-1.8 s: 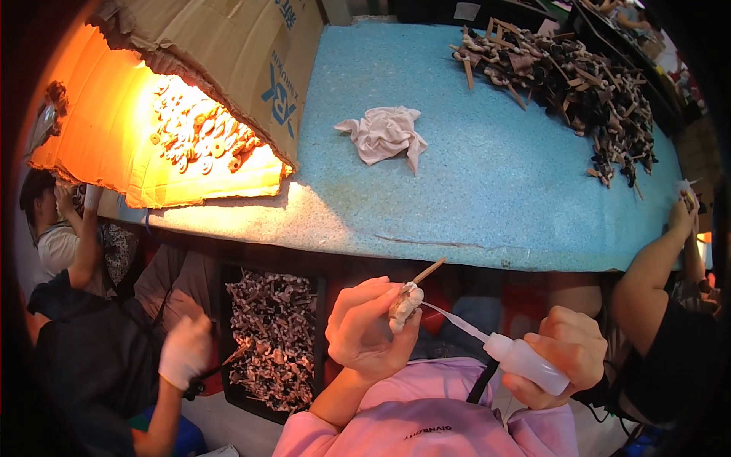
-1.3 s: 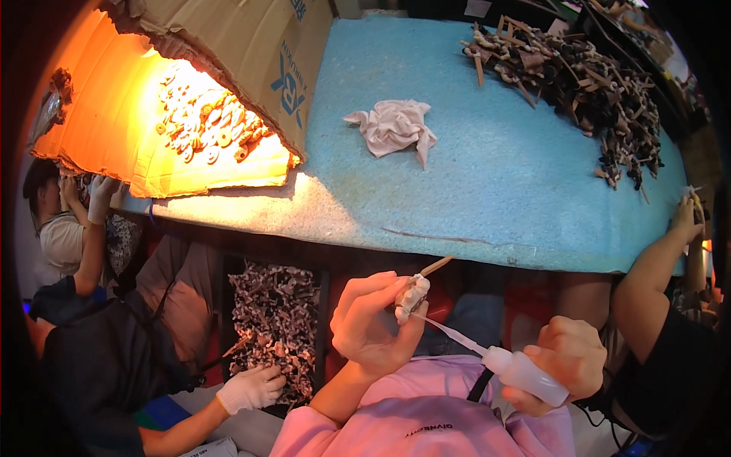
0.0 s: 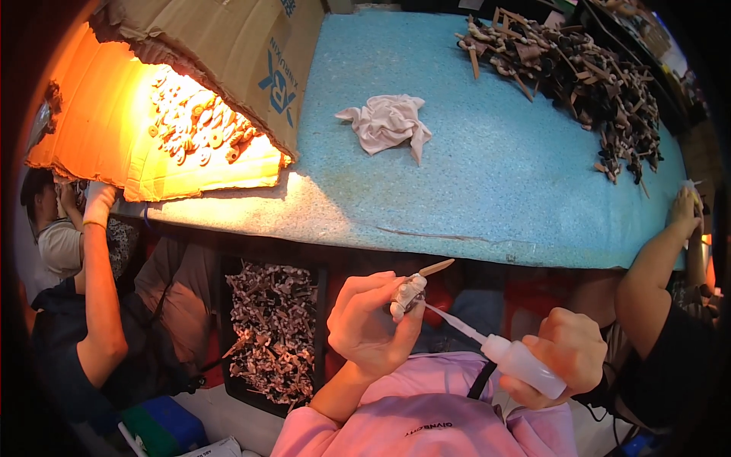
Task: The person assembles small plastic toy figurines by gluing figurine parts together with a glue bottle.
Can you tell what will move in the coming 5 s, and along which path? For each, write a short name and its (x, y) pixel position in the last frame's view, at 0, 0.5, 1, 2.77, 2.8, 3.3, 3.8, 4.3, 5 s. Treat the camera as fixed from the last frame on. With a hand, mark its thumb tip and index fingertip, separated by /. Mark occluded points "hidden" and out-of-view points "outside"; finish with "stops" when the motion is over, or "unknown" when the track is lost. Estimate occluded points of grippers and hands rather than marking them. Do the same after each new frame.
toy figurine with brown sword: (409, 295) (408, 292) (415, 260) (422, 172) stops
toy figurine with brown sword: hidden hidden hidden (572, 194) (568, 204) (486, 290) (476, 290) (473, 292) (471, 295)
white glue bottle with long nozzle: (524, 366) (519, 367) (590, 324) (632, 322) (632, 323) (614, 345) (579, 373) (565, 373) (561, 378)
left hand: (415, 305)/(397, 283) (413, 303)/(396, 280) (413, 272)/(406, 260) (567, 214)/(563, 191) (563, 226)/(561, 203) (488, 302)/(493, 276) (471, 295)/(474, 268) (464, 295)/(468, 271) (458, 295)/(467, 274)
right hand: (492, 383)/(528, 344) (485, 386)/(522, 345) (594, 352)/(591, 307) (646, 333)/(623, 316) (647, 336)/(624, 318) (617, 356)/(607, 335) (551, 384)/(583, 354) (531, 379)/(570, 352) (529, 385)/(566, 360)

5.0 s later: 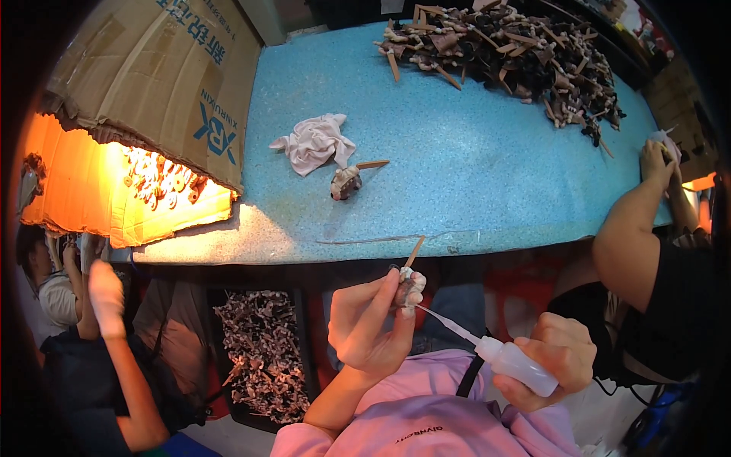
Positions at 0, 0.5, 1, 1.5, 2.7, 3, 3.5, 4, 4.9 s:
white glue bottle with long nozzle: (519, 366) (538, 356) (526, 364) (525, 367) (515, 377) (506, 375) (511, 371) (509, 372) (534, 350)
left hand: (400, 294)/(396, 272) (401, 298)/(396, 277) (397, 303)/(396, 282) (407, 305)/(397, 285) (405, 307)/(394, 282) (409, 309)/(394, 282) (412, 313)/(395, 285) unknown
right hand: (484, 377)/(519, 346) (504, 378)/(536, 337) (490, 380)/(522, 346) (489, 382)/(523, 349) (485, 405)/(517, 358) (471, 391)/(505, 357) (482, 396)/(514, 353) (474, 386)/(510, 352) (505, 375)/(535, 327)

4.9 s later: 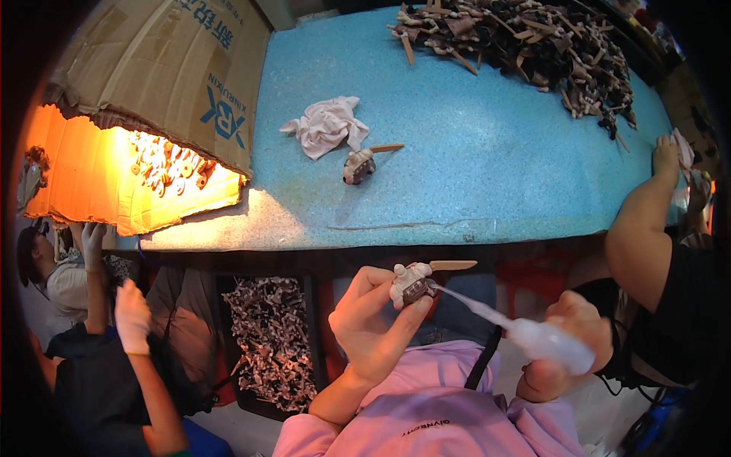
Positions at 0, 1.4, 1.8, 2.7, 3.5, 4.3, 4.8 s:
toy figurine with brown sword: (412, 284) (279, 317) (256, 322) (250, 326) (333, 312) (381, 309) (377, 305)
white glue bottle with long nozzle: (551, 345) (445, 108) stops
small grey oval figurine collar piece: hidden hidden hidden hidden (338, 336) (389, 318) (382, 316)
left hand: (423, 302)/(412, 281) (288, 330)/(280, 308) (264, 337)/(255, 313) (257, 338)/(250, 316) (337, 316)/(321, 298) (362, 306)/(362, 294) (367, 305)/(359, 288)
right hand: (519, 371)/(550, 321) (499, 151)/(495, 111) (201, 158)/(202, 159) (211, 109)/(223, 107) (343, 333)/(338, 306) (392, 316)/(402, 292) (388, 315)/(403, 296)

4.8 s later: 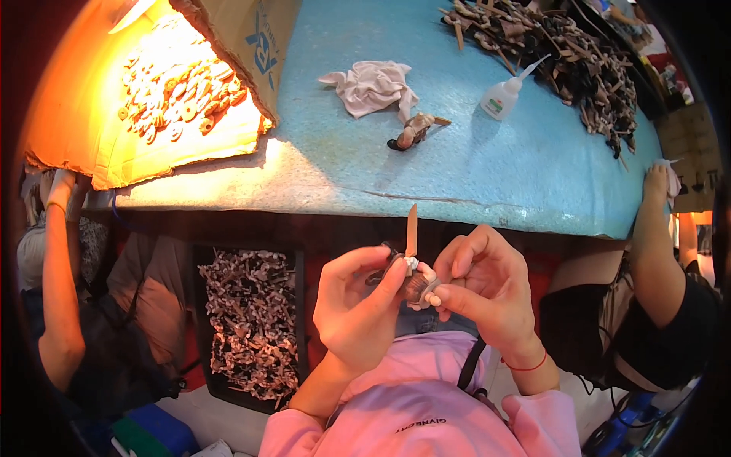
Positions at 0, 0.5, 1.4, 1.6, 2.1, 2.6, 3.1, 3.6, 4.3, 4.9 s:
toy figurine with brown sword: (417, 283) (418, 282) (438, 290) (446, 297) (450, 304) (444, 293) (441, 286) (441, 279) (437, 282) (446, 298)
small grey oval figurine collar piece: (431, 294) (433, 292) (453, 300) (456, 312) (457, 318) (450, 306) (445, 301) (442, 295) (417, 278) (425, 300)
left hand: (398, 284)/(405, 262) (410, 304)/(404, 256) (426, 311)/(430, 261) (432, 319)/(441, 267) (431, 325)/(453, 273) (424, 313)/(448, 260) (425, 307)/(442, 255) (427, 303)/(428, 238) (383, 265)/(453, 264) (399, 276)/(466, 275)
right hand: (437, 293)/(455, 273) (437, 295)/(456, 271) (462, 302)/(459, 267) (469, 306)/(460, 265) (465, 317)/(456, 279) (458, 301)/(450, 247) (458, 295)/(446, 237) (459, 293)/(453, 232) (451, 303)/(463, 271) (458, 322)/(476, 292)

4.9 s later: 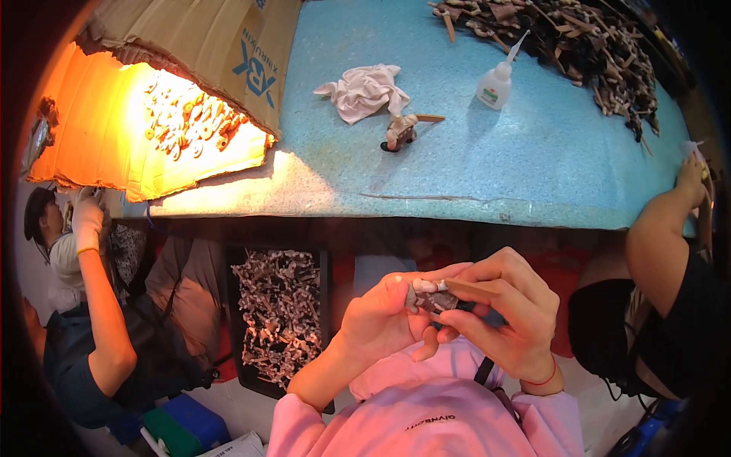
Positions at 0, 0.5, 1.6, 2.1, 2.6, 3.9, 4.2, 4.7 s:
small grey oval figurine collar piece: (412, 297) (416, 295) (417, 299) (425, 297) hidden hidden hidden (428, 317)
left hand: (384, 274)/(463, 273) (389, 279)/(454, 283) (416, 310)/(411, 287) (422, 314)/(419, 286) (427, 311)/(418, 285) (423, 325)/(419, 293) (423, 321)/(422, 280) (440, 335)/(454, 280)

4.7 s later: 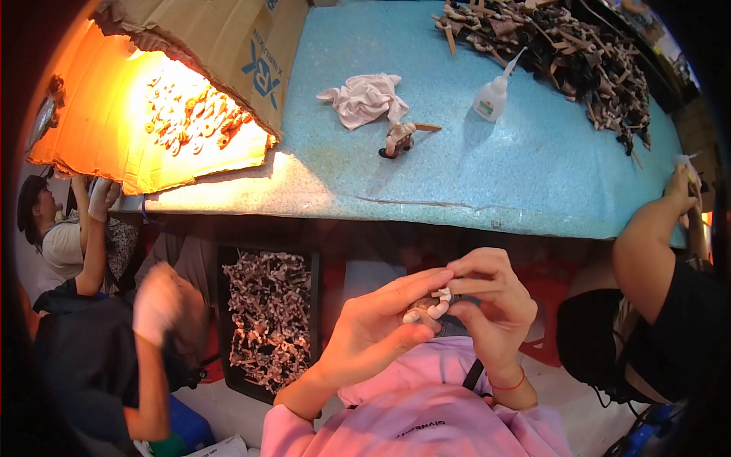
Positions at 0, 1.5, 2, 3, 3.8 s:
toy figurine with brown sword: (428, 308) (448, 289) (476, 276) (493, 269) (481, 263)
small grey oval figurine collar piece: (420, 316) (443, 303) (472, 289) (504, 280) (489, 277)
left hand: (433, 334)/(447, 281) (465, 304)/(446, 258) (482, 287)/(485, 249) (495, 291)/(501, 241) (488, 287)/(490, 240)
right hand: (445, 309)/(450, 286) (448, 307)/(444, 242) (479, 287)/(479, 226) (519, 276)/(482, 214) (505, 271)/(480, 209)

